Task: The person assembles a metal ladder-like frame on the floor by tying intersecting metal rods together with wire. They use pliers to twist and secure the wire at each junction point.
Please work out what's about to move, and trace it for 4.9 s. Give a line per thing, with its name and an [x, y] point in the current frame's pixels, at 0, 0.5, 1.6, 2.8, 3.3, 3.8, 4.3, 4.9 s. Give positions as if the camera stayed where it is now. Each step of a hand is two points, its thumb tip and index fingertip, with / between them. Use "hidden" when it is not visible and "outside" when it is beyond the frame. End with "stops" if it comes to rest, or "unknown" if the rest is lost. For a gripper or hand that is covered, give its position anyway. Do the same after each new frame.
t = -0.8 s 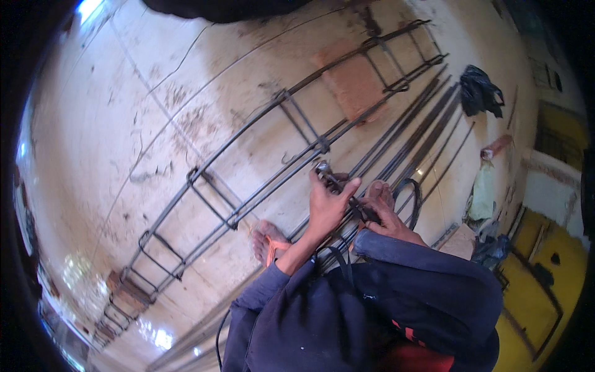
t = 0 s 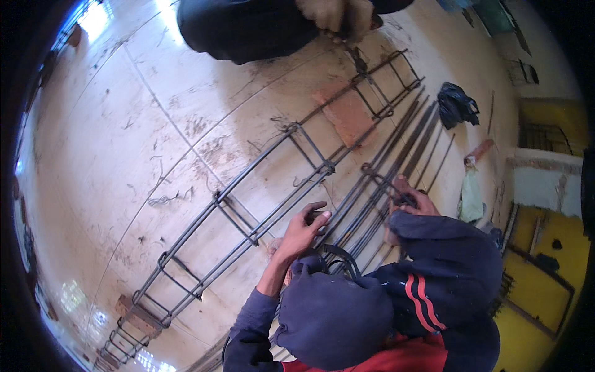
long-handled metal pliers: [386, 184] [379, 186] [369, 190] stops
coil of tie wire: hidden hidden hidden hidden [455, 150] [438, 162] [444, 167] [447, 167]
left hand: [328, 214]/[325, 205] [327, 210]/[319, 205] [289, 269]/[283, 269] [536, 97]/[506, 53] [452, 139]/[443, 144] [440, 177]/[428, 173] [450, 178]/[440, 176] [455, 173]/[441, 169]
right hand: [401, 209]/[398, 193] [395, 200]/[390, 185] [400, 155]/[398, 143] [502, 131]/[497, 126] [455, 164]/[459, 151] [428, 196]/[431, 190] [434, 202]/[438, 197] [444, 197]/[445, 191]

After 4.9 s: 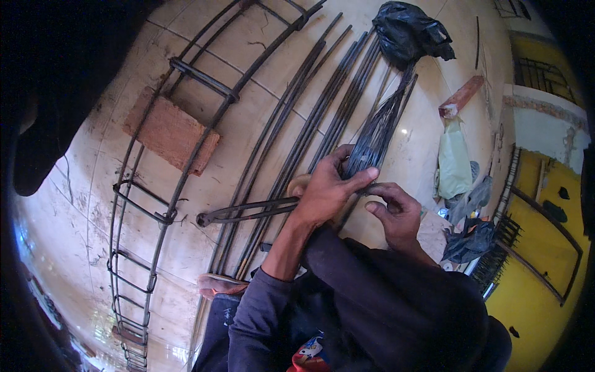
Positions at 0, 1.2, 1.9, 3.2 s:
coil of tie wire: [374, 144] [378, 140] [391, 140] [359, 117]
left hand: [375, 169]/[357, 154] [385, 166]/[379, 145] [410, 165]/[394, 143] [382, 145]/[368, 115]
right hand: [364, 203]/[368, 191] [384, 198]/[390, 183] [422, 182]/[424, 177] [386, 189]/[389, 186]

